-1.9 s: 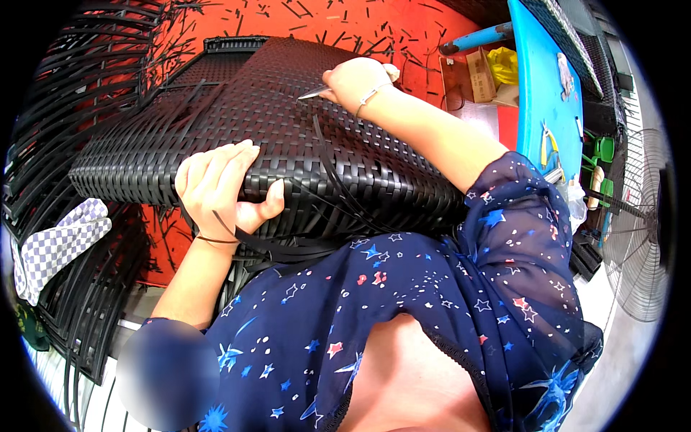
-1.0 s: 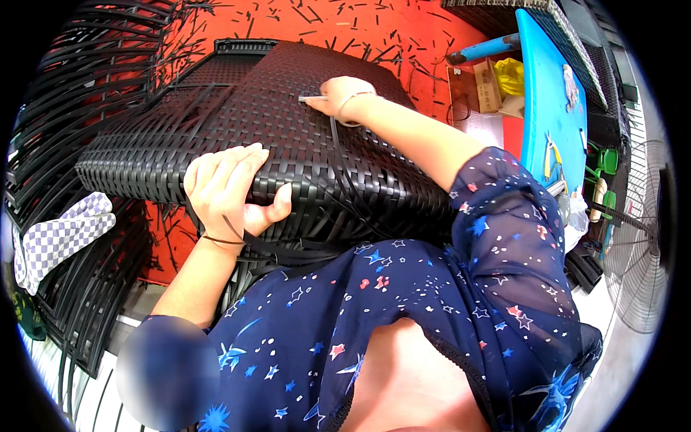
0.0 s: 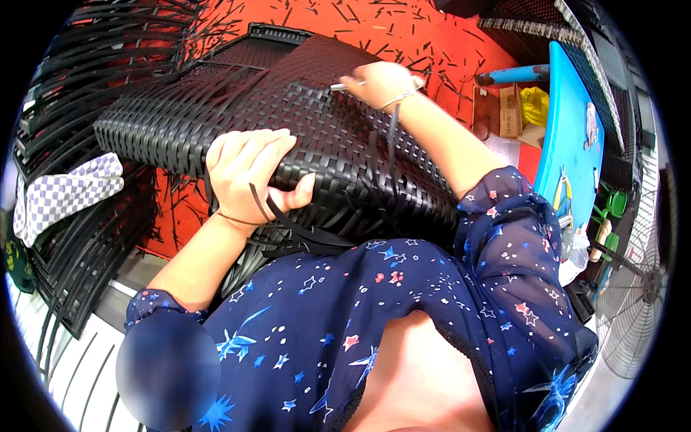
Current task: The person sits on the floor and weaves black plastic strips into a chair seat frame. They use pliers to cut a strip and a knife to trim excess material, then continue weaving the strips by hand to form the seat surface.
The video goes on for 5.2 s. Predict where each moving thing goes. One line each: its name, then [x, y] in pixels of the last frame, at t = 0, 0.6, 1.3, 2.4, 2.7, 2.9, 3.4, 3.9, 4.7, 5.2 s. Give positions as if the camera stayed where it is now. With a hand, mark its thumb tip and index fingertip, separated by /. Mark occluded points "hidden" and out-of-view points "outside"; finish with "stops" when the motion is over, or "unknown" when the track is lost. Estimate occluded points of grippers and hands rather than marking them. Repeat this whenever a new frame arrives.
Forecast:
black woven chair panel: [283, 119] [274, 117] [269, 115] [266, 120] [274, 114] [275, 113] [274, 113] [281, 111] [383, 145] [401, 151]
slim metal knife: [343, 86] [316, 84] [306, 89] [328, 90] [319, 82] [331, 90] [322, 90] [324, 92] [561, 225] [543, 255]
left hand: [315, 173]/[289, 143] [323, 169]/[295, 141] [324, 171]/[296, 140] [324, 166]/[299, 140] [321, 162]/[297, 137] [323, 164]/[298, 138] [326, 167]/[299, 139] [325, 169]/[297, 142] [300, 161]/[308, 130] [363, 179]/[394, 165]
right hand: [344, 80]/[364, 85] [319, 78]/[343, 82] [310, 84]/[324, 97] [335, 74]/[355, 86] [330, 75]/[342, 89] [337, 77]/[351, 89] [332, 87]/[335, 95] [331, 84]/[340, 96] [555, 225]/[560, 225] [537, 257]/[539, 261]

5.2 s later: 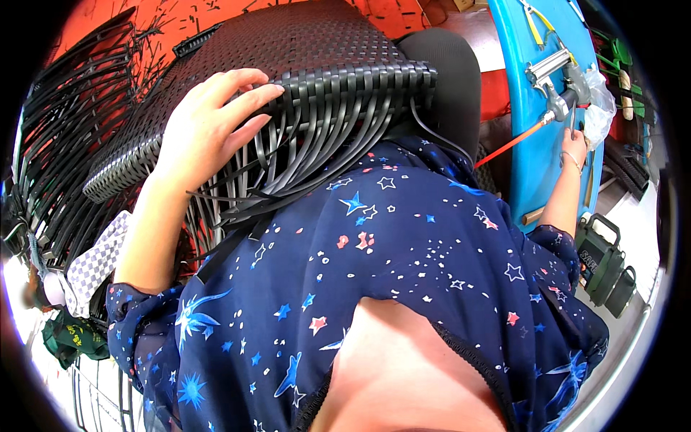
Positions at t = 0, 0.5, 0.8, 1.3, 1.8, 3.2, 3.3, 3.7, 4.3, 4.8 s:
black woven chair panel: [275, 73] [286, 71] [273, 71] [169, 49] outside [299, 26] [301, 26] [317, 34] [319, 18] outside
slim metal knife: [572, 122] [570, 140] [566, 163] stops
left hand: [257, 120]/[273, 89] [209, 145]/[191, 84] [143, 159]/[115, 131] [51, 198]/[42, 197] [143, 182]/[129, 175] [211, 238]/[204, 220] [217, 238]/[209, 219] [222, 278]/[210, 261] [224, 260]/[214, 241] [177, 123]/[159, 96]
right hand: [567, 128]/[572, 132] [558, 109]/[577, 102] [416, 101]/[413, 45] outside unknown

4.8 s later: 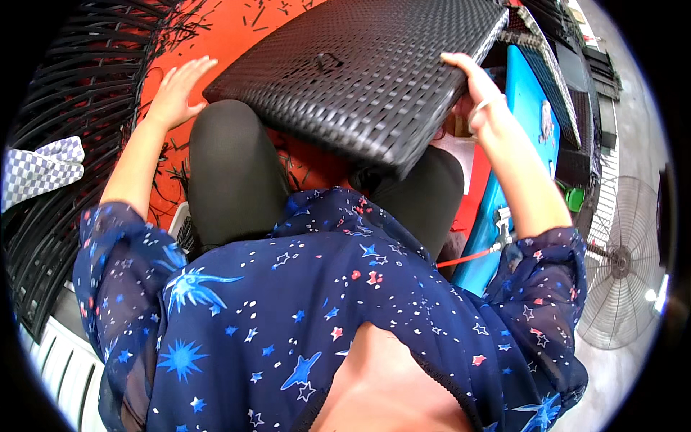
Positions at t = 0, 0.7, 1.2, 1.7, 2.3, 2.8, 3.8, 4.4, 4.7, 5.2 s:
black woven chair panel: [367, 76] [409, 51] [319, 113] [324, 108] [292, 118] [294, 112] [298, 111] [307, 109] [305, 105] [300, 104]
left hand: [203, 97]/[214, 61] [238, 79]/[241, 43] [175, 108]/[201, 56] [148, 130]/[166, 75] [222, 175]/[224, 159] [241, 175]/[238, 164] [256, 168]/[259, 164] [262, 146]/[257, 172] [264, 156]/[253, 181] [262, 163]/[253, 186]
right hand: [443, 56]/[434, 68] [555, 81]/[538, 73] [469, 150]/[459, 149] [437, 169]/[457, 140] [391, 191]/[415, 156] [382, 184]/[407, 149] [363, 178]/[390, 138] [328, 178]/[358, 124] [324, 176]/[353, 130] [326, 178]/[353, 130]

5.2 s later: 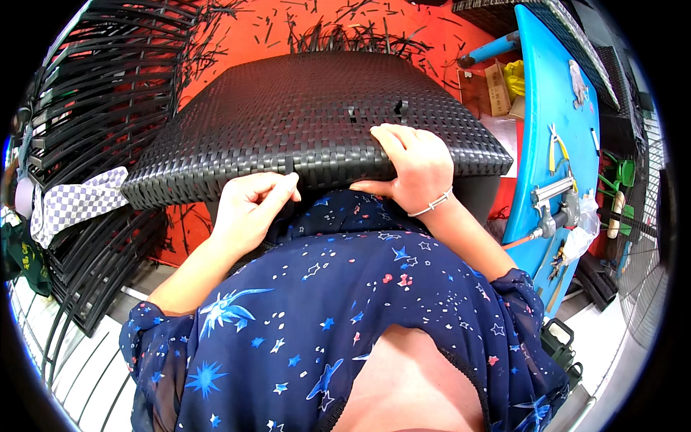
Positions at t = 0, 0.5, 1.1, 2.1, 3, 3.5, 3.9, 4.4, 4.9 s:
black woven chair panel: [321, 117] [304, 104] [291, 108] [310, 102] [290, 110] [310, 107] [307, 106] [302, 110] [286, 113]
left hand: [294, 184]/[291, 203] [269, 153]/[275, 151] [273, 155]/[277, 180] [261, 162]/[275, 180] [256, 167]/[260, 151] [263, 146]/[260, 159] [265, 152]/[266, 169] [266, 159]/[266, 178] [256, 163]/[269, 169]
right hand: [359, 183]/[379, 132] [357, 154]/[366, 104] [362, 158]/[371, 108] [363, 162]/[372, 115] [366, 157]/[373, 110] [366, 157]/[375, 112] [367, 158]/[377, 114] [367, 159]/[377, 118] [365, 158]/[372, 114]

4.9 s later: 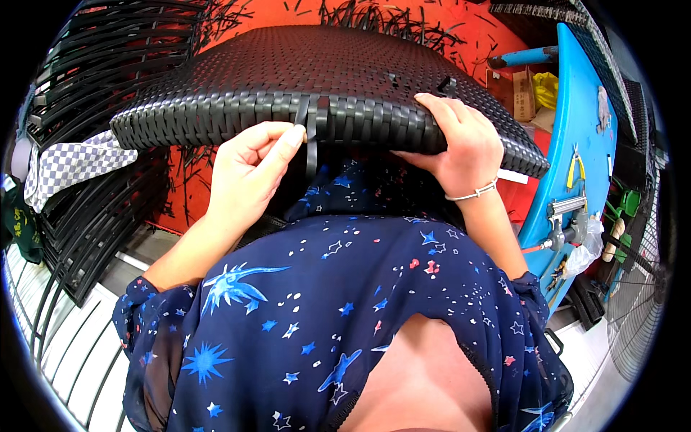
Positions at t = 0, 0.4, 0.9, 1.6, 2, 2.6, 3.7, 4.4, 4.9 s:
black woven chair panel: [333, 81] [335, 79] [351, 83] [354, 82] [366, 85] [370, 85] [351, 88] [344, 82] [344, 80]
left hand: [293, 131]/[305, 139] [318, 128]/[327, 125] [310, 119]/[325, 138] [301, 156]/[289, 122] [334, 170]/[312, 114] [333, 180]/[306, 124] [329, 129]/[324, 99] [297, 127]/[309, 79] [298, 122]/[310, 79]
right hand: [407, 143]/[423, 99] [406, 141]/[425, 96] [405, 138]/[423, 96] [402, 138]/[421, 94] [392, 137]/[412, 89] [391, 140]/[408, 89] [348, 157]/[342, 124] [352, 164]/[339, 148] [340, 126]/[350, 154]

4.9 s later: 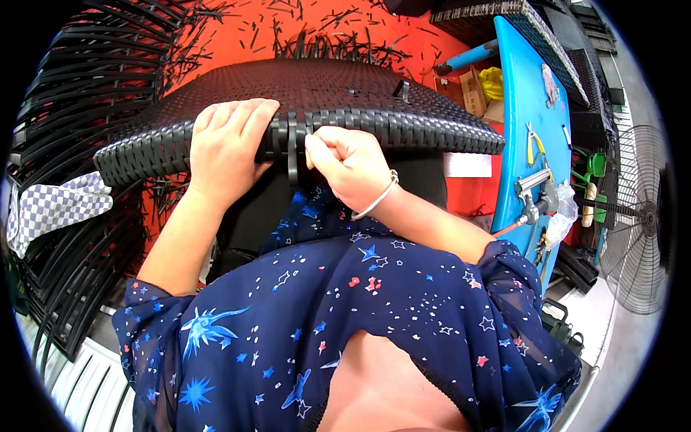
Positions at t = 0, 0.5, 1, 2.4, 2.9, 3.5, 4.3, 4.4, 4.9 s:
right hand: [306, 143]/[318, 168] [308, 151]/[312, 174] [314, 157]/[306, 168] [313, 174]/[306, 173] [323, 168]/[315, 164] [328, 147]/[325, 138] [324, 135]/[321, 154] [321, 143]/[321, 160] [336, 159]/[324, 143]

